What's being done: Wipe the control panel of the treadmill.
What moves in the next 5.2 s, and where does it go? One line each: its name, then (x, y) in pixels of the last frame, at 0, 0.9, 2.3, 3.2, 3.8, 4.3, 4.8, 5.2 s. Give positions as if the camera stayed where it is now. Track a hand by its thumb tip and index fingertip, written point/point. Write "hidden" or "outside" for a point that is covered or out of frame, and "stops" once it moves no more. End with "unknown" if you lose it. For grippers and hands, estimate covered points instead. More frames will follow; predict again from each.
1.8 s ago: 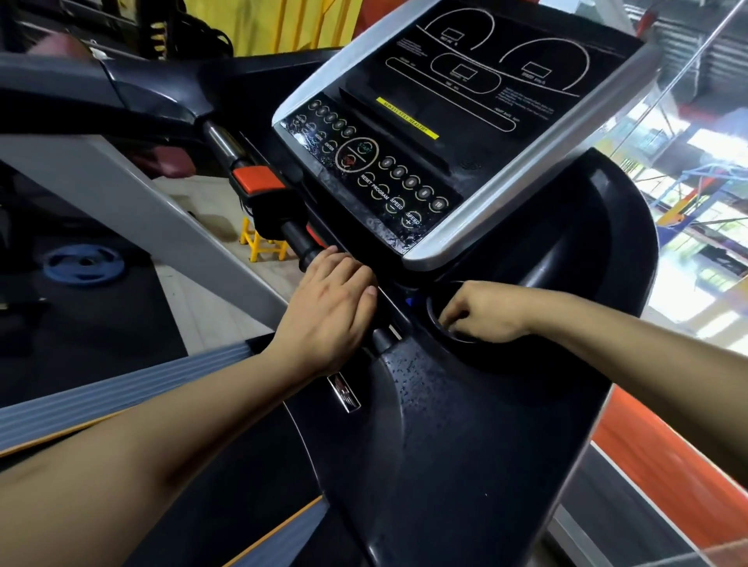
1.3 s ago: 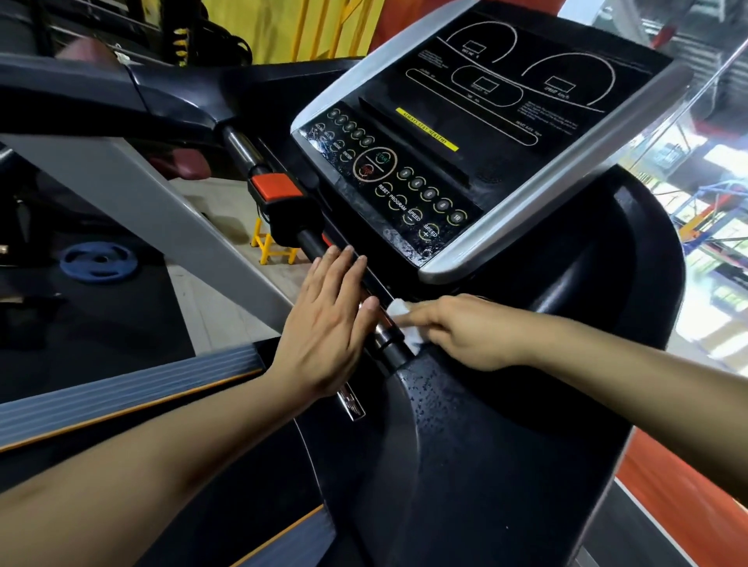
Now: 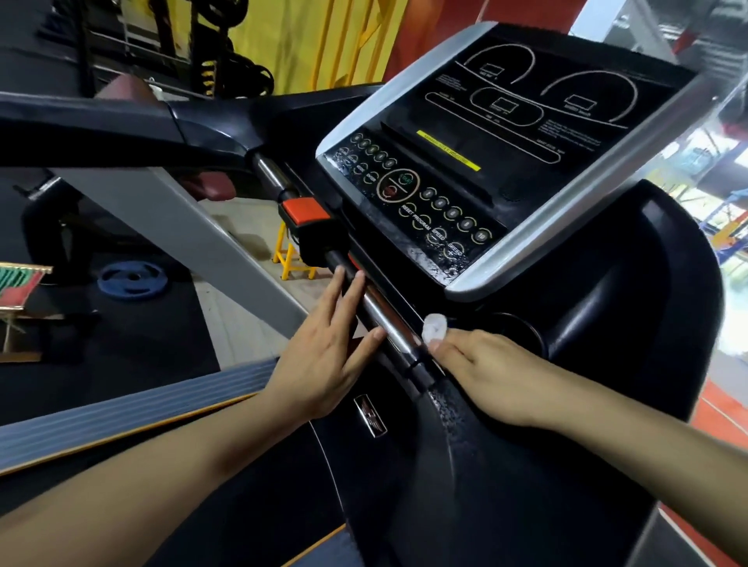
white cleaning wipe: (435, 330) (395, 297) (274, 225) (277, 217) (334, 218) (360, 248) (337, 259) (331, 262)
left hand: (381, 331)/(362, 268) (372, 329)/(360, 269) (369, 336)/(359, 277) (372, 338)/(356, 269) (373, 346)/(359, 271) (353, 340)/(359, 269) (302, 249)/(320, 220) (307, 249)/(321, 218)
right hand: (428, 341)/(438, 377) (395, 305)/(387, 301) (282, 220)/(277, 221) (287, 206)/(278, 206) (350, 225)/(361, 235) (369, 243)/(366, 260) (341, 276)/(330, 277) (336, 269)/(339, 280)

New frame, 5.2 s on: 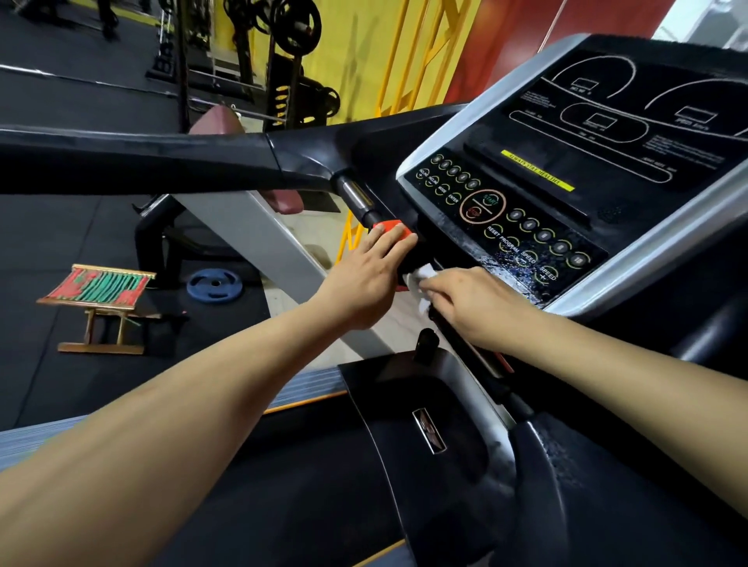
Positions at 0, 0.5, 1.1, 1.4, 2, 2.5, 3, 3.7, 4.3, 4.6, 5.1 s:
white cleaning wipe: (421, 284) (428, 289) (435, 290) (491, 346) (446, 312) (444, 306) (491, 363) (486, 372) (610, 408) (567, 450) (620, 504)
left hand: (399, 271)/(408, 239) (409, 276)/(408, 237) (407, 278)/(409, 237) (406, 280)/(409, 237) (407, 283)/(409, 234) (409, 285)/(409, 236) (408, 285)/(409, 237) (401, 277)/(409, 232) (476, 365)/(486, 335) stops
right hand: (427, 291)/(427, 301) (448, 290)/(433, 289) (447, 290)/(438, 305) (498, 341)/(517, 365) (446, 338)/(435, 331) (437, 308)/(457, 321) (480, 369)/(512, 384) (482, 377)/(503, 365) (627, 411)/(620, 420) (600, 520)/(549, 494) outside/(591, 539)

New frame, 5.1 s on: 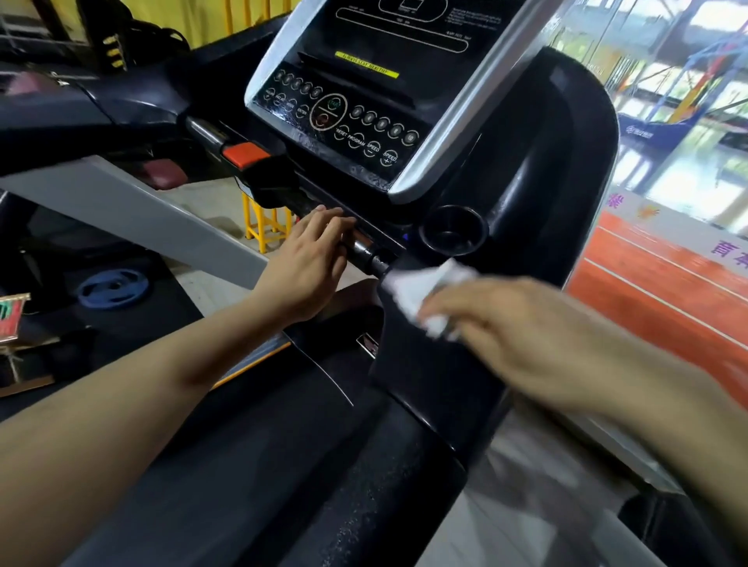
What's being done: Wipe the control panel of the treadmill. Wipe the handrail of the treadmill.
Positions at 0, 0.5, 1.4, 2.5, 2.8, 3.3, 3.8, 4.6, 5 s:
white cleaning wipe: (429, 292) (497, 264) (537, 334) (615, 160) (633, 92) (553, 74) (583, 51) (459, 5) outside
left hand: (341, 250)/(348, 226) (347, 251)/(350, 223) (501, 374)/(480, 334) (616, 253)/(577, 209) (632, 176)/(604, 137) (609, 97)/(596, 54) (608, 98)/(590, 57) (542, 90)/(523, 59) (544, 83)/(531, 50)
right hand: (454, 325)/(419, 325) (524, 312)/(481, 293) (544, 395)/(521, 354) (609, 189)/(606, 165) (623, 125)/(627, 91) (560, 77)/(541, 66) (585, 75)/(571, 59) (465, 19)/(450, 2) outside

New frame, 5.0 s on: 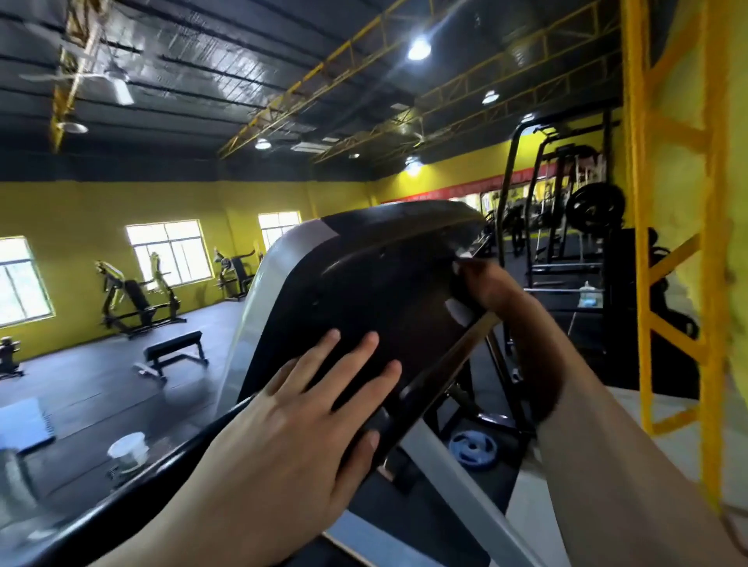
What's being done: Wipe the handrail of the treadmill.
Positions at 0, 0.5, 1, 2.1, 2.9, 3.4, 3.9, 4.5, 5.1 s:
white cleaning wipe: (467, 254) (459, 279) (396, 325) (495, 312) (444, 298) (374, 324) (447, 301) (315, 383) (294, 445)
left hand: (371, 431)/(389, 362) (358, 423)/(358, 383) (351, 413)/(352, 394) (350, 418)/(348, 403) (248, 475)/(281, 406) (241, 495)/(271, 414) (236, 494)/(265, 413) outside/(81, 511) outside/(55, 540)
right hand: (462, 270)/(459, 270) (452, 301)/(438, 284) (395, 377)/(373, 334) (483, 320)/(471, 317) (428, 306)/(422, 299) (365, 340)/(352, 345) (450, 314)/(444, 299) (308, 405)/(297, 367) (273, 450)/(305, 418)

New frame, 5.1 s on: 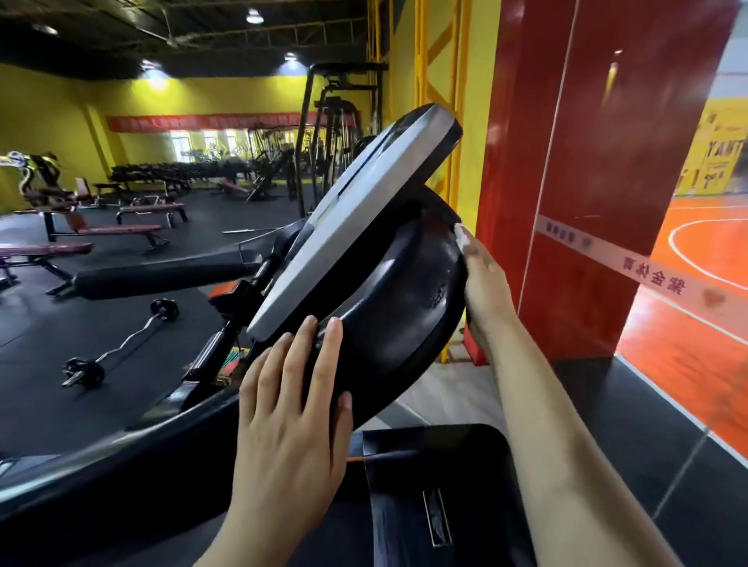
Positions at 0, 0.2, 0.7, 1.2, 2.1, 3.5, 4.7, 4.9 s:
white cleaning wipe: (460, 234) (442, 306) (335, 326) (380, 359) (305, 344) (86, 417) (266, 412) (421, 346)
left hand: (340, 395)/(325, 328) (338, 392)/(324, 326) (298, 407)/(278, 347) (294, 408)/(277, 345) (147, 480)/(123, 426) outside (11, 521)/(54, 456) (14, 520)/(52, 460)
right hand: (457, 235)/(449, 225) (419, 351)/(424, 304) (325, 397)/(308, 344) (372, 408)/(362, 365) (319, 381)/(285, 342) (53, 473)/(88, 472) (246, 471)/(235, 419) (399, 377)/(426, 336)

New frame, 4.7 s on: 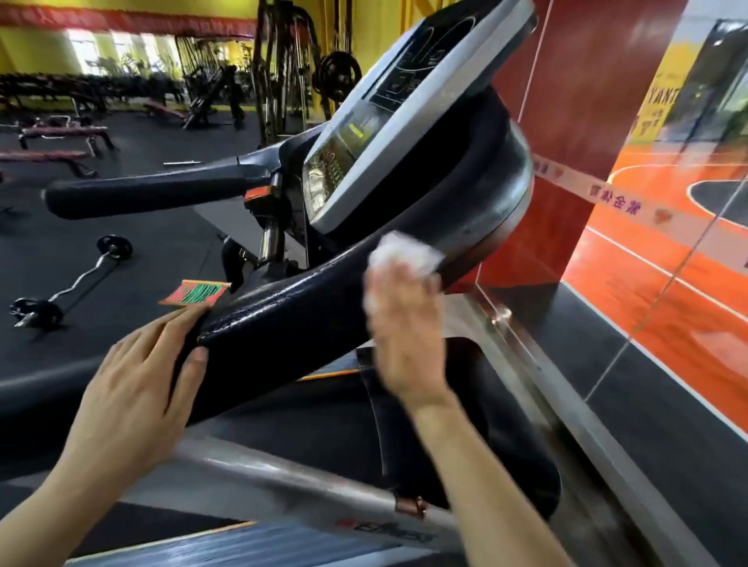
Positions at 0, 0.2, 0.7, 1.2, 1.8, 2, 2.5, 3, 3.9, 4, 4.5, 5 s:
white cleaning wipe: (403, 260) (522, 207) (443, 260) (257, 311) outside outside outside (6, 369) outside outside outside outside
left hand: (201, 349)/(205, 309) (202, 350)/(204, 312) (124, 370)/(134, 329) (22, 410)/(43, 363) outside outside outside outside outside outside outside outside
right hand: (383, 310)/(381, 264) (503, 233)/(523, 201) (408, 300)/(431, 259) (238, 361)/(228, 315) outside outside outside (2, 373)/(16, 374) outside outside outside outside

